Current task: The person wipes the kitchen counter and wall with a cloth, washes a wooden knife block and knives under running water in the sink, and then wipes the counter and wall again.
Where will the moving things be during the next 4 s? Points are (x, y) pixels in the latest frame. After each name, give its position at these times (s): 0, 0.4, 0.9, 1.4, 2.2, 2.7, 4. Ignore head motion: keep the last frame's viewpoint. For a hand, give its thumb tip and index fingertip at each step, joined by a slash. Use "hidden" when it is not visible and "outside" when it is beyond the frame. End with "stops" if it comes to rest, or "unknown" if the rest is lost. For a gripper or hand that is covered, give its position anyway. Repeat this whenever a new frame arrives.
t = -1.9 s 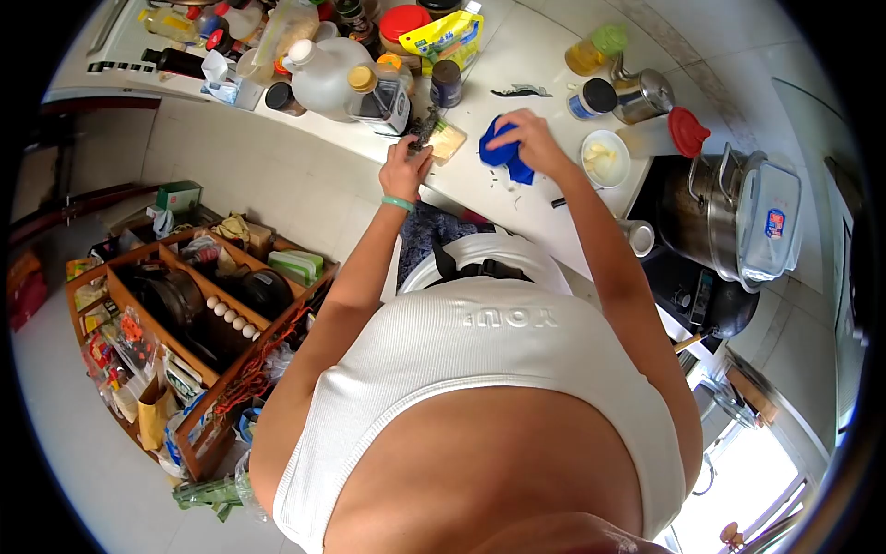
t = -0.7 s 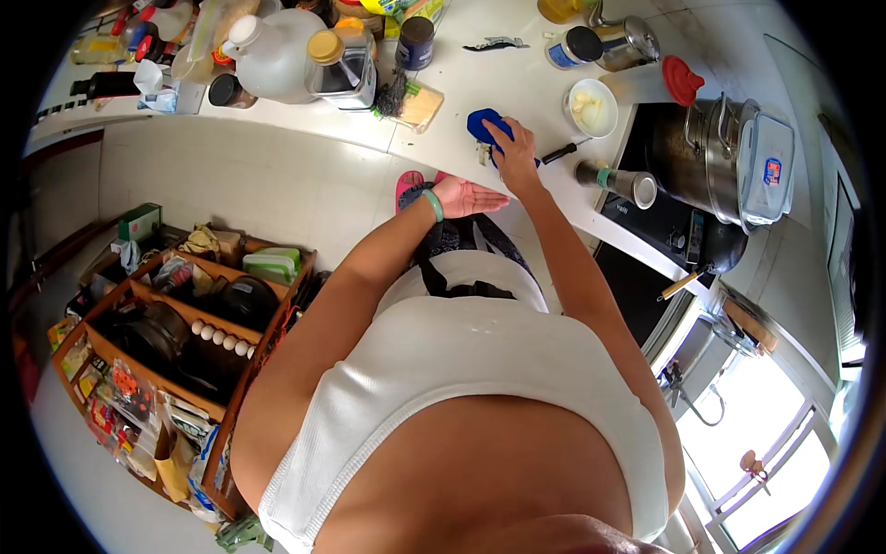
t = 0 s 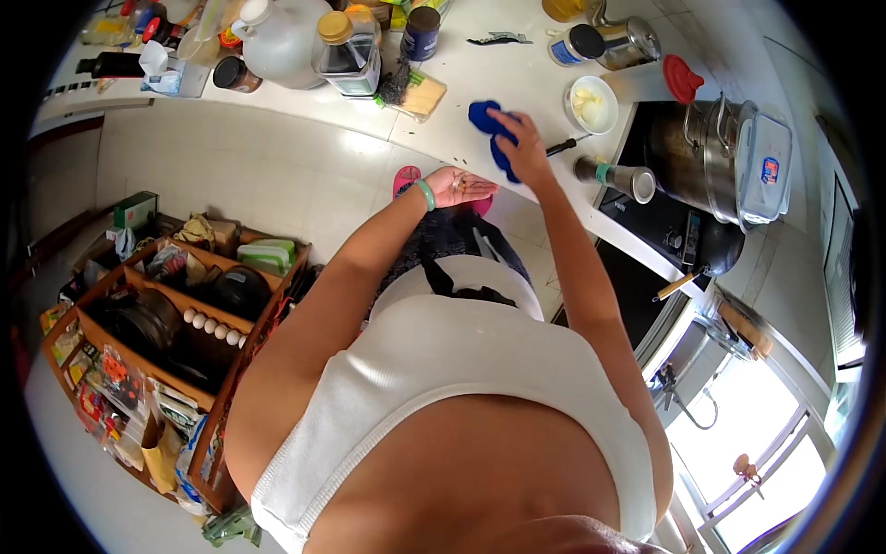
blue cloth: (496, 132) (460, 56) (476, 124) (467, 167) (432, 141) (455, 146) (561, 222)
bunch of food scraps: (462, 184) (440, 176) (442, 175) (437, 173) (397, 161) (393, 159) (502, 201)
left hand: (472, 168)/(491, 177) (451, 160)/(470, 169) (453, 157)/(475, 173) (444, 164)/(465, 167) (404, 145)/(423, 154) (404, 142)/(422, 152) (517, 187)/(531, 199)
right hand: (501, 135)/(493, 108) (466, 66)/(447, 45) (483, 132)/(461, 116) (481, 179)/(457, 165) (436, 150)/(419, 131) (463, 151)/(447, 133) (570, 217)/(575, 202)

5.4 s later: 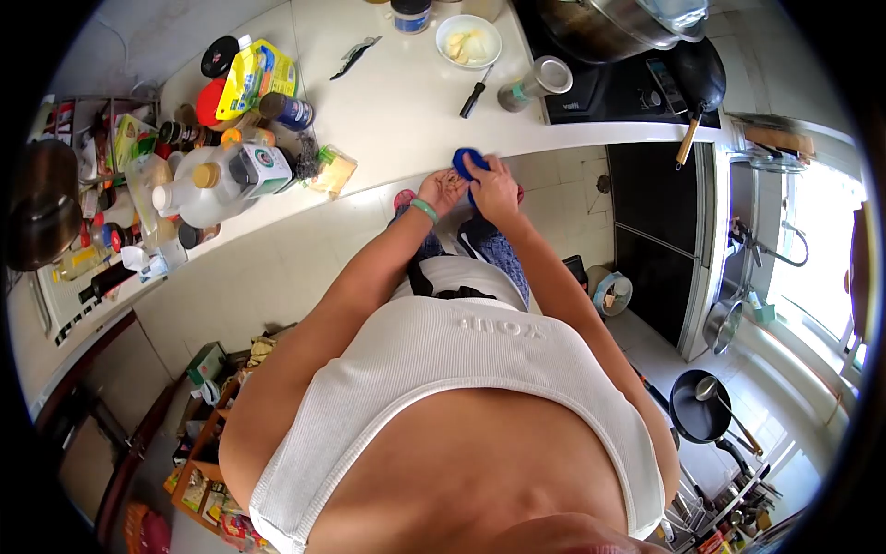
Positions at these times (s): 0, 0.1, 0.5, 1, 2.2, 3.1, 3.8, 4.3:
blue cloth: (471, 169) (466, 186) (569, 200) (660, 278) (665, 337) (764, 235) (750, 215) (751, 214)
bunch of food scraps: (446, 186) (440, 190) (492, 197) (635, 234) hidden hidden hidden hidden
metal faucet lever: hidden hidden hidden hidden (732, 241) (732, 241) (751, 254) (754, 255)
left hand: (443, 165)/(463, 160) (438, 169)/(457, 165) (501, 181)/(519, 187) (647, 224)/(651, 237) (668, 317)/(661, 323) (768, 219)/(766, 230) (755, 209)/(756, 205) (758, 206)/(758, 204)
right hand: (476, 178)/(465, 153) (477, 185)/(464, 161) (585, 191)/(566, 176) (666, 280)/(667, 268) (661, 351)/(666, 335) (770, 242)/(773, 234) (755, 260)/(756, 260) (757, 237)/(758, 237)

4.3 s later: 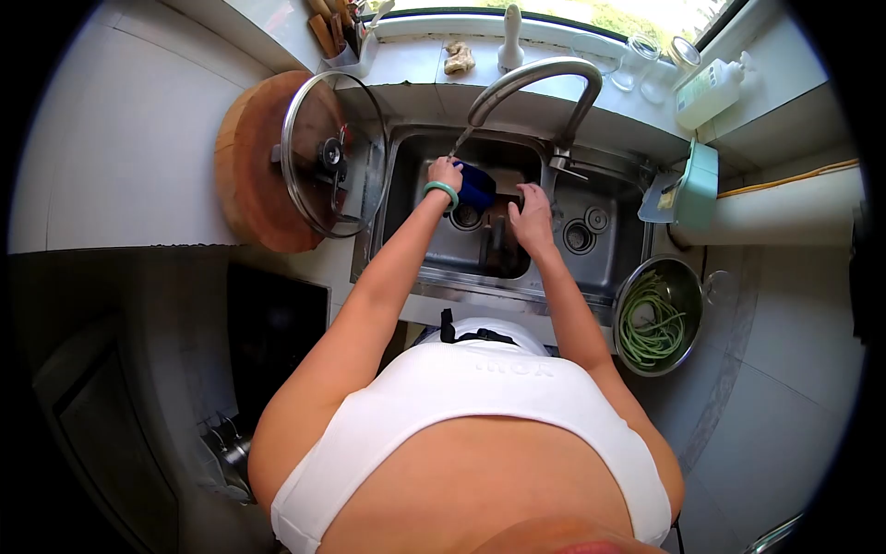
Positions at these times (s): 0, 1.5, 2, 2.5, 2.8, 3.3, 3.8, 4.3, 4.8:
blue cloth: (473, 184) (458, 209) (451, 199) (448, 210) (455, 214) (443, 202) (451, 191) (455, 204) (458, 195)
left hand: (459, 160)/(457, 155) (448, 183)/(455, 185) (445, 182)/(439, 187) (447, 176)/(441, 189) (453, 177)/(452, 185) (437, 183)/(434, 175) (449, 167)/(450, 166) (449, 184)/(444, 179) (446, 170)/(444, 160)
right hand: (507, 203)/(513, 187) (451, 216)/(456, 207) (459, 200)/(461, 191) (432, 188)/(445, 194) (449, 175)/(454, 187) (459, 204)/(464, 201) (461, 205)/(479, 194) (456, 216)/(460, 207) (448, 222)/(446, 217)

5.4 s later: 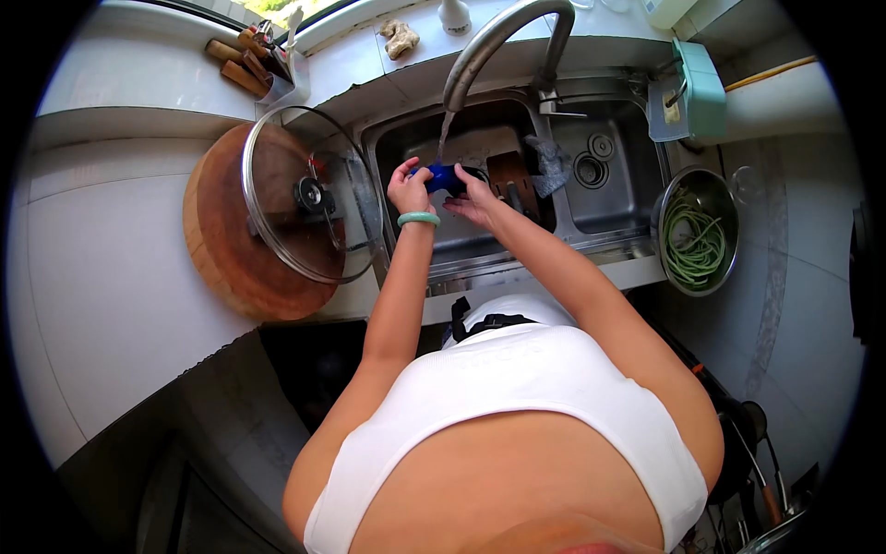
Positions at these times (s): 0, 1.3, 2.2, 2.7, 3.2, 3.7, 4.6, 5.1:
blue cloth: (443, 179) (459, 207) (491, 163) (487, 166) (464, 185) (463, 183) (471, 182) (462, 191)
wooden knife block: (509, 176) hidden (528, 210) (522, 207) (466, 220) (460, 216) (462, 205) (457, 215)
black-handled chef's knife: (515, 198) hidden (520, 212) (515, 211) (458, 238) (447, 228) stops
black-handled broad knife: hidden hidden (508, 220) (506, 217) (447, 239) (434, 232) stops
black-handled slim knife: hidden hidden (523, 236) (523, 235) (459, 260) (449, 254) stops
left hand: (428, 167)/(416, 154) (440, 167)/(447, 176) (496, 222)/(483, 190) (511, 200)/(490, 186) (457, 227)/(444, 204) (472, 247)/(441, 208) (470, 240)/(444, 211) (468, 241)/(447, 213)
right hand: (456, 160)/(447, 176) (443, 170)/(457, 182) (493, 143)/(504, 138) (494, 173)/(510, 154) (477, 197)/(484, 180) (466, 196)/(473, 181) (474, 180)/(479, 169) (465, 182)/(467, 171)

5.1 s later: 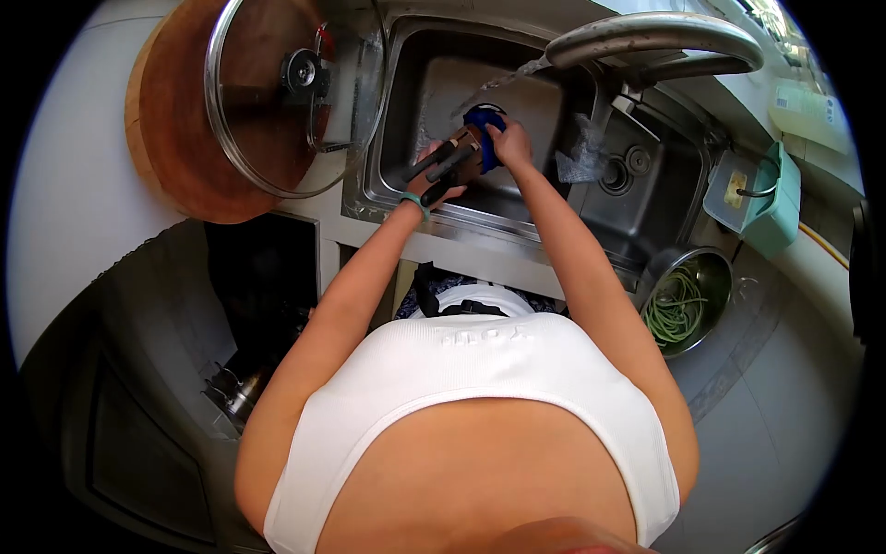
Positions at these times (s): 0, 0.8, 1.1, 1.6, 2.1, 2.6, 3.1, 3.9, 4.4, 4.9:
blue cloth: (483, 133) (500, 124) (493, 129) (499, 135) (512, 158) (468, 210) stops
wooden knife block: (462, 154) (476, 147) (470, 151) (468, 137) (484, 134) (477, 146) (472, 146) (459, 165) stops
black-handled chef's knife: (448, 169) (451, 183) (450, 184) (457, 145) (477, 150) (508, 163) (521, 156) (541, 183) (566, 166) (533, 142)
black-handled broad knife: (431, 159) (429, 172) (430, 174) (432, 136) (450, 145) (481, 162) (479, 168) (475, 180) (453, 181) (506, 149)
black-handled slim knife: (436, 191) (435, 197) (434, 197) (436, 163) (450, 176) hidden hidden hidden hidden hidden
left hand: (462, 187)/(453, 147) (461, 183)/(450, 144) (464, 182)/(452, 145) (466, 165)/(454, 133) (472, 172)/(451, 130) (466, 183)/(458, 146) (474, 163)/(465, 175) (444, 213)/(434, 222) (394, 259)/(396, 236) (498, 238)/(477, 194)
right hand: (488, 122)/(496, 111) (498, 125)/(509, 124) (493, 120)/(505, 115) (500, 130)/(509, 123) (516, 165)/(531, 140) (459, 156)/(494, 147) (468, 171)/(469, 184) (489, 225)/(506, 189) (546, 249)/(537, 226) (480, 185)/(479, 184)

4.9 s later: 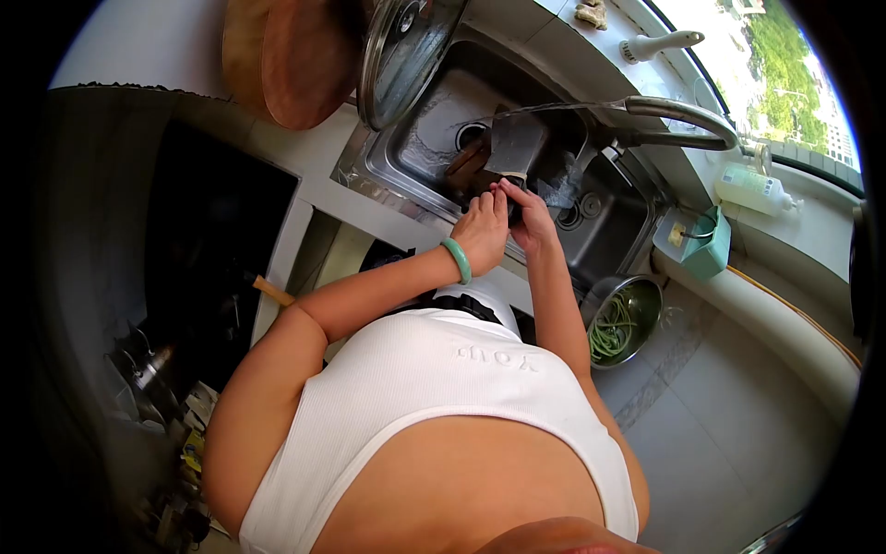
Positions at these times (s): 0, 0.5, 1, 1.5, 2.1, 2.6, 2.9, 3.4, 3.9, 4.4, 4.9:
blue cloth: (502, 192) (502, 192) (502, 192) (502, 192) (502, 192) (502, 192) (502, 192) (513, 185) (522, 180) (529, 176) (524, 173)
wooden knife block: (472, 168) (472, 168) (472, 168) (472, 168) (488, 146) (496, 160) (500, 164) (498, 147) (488, 152) (471, 139) (481, 142)
black-handled chef's knife: (518, 166) (518, 131) (508, 142) (515, 140) stops
black-handled broad knife: (503, 163) (504, 126) (495, 114) stops
black-handled slim knife: hidden (469, 191) (463, 206) (490, 179) (519, 153) hidden hidden hidden hidden (523, 152) (523, 152)
left hand: (507, 227)/(502, 184) (478, 197)/(467, 209) (457, 221)/(456, 242) (482, 222)/(464, 218) (488, 173)/(465, 125) (468, 147)/(459, 155) (485, 170)/(472, 163) (480, 132)/(446, 112) (489, 116)/(479, 108) (467, 144)/(440, 108) (472, 159)/(450, 119)
right hand: (505, 178)/(501, 178) (511, 150)/(524, 136) (529, 162)/(540, 144) (483, 174)/(478, 176) (521, 175)/(545, 155) (532, 179)/(504, 187) (523, 166)/(502, 170) (519, 151)/(515, 154) (516, 148)/(512, 141) (488, 192)/(495, 180) (489, 192)/(496, 176)

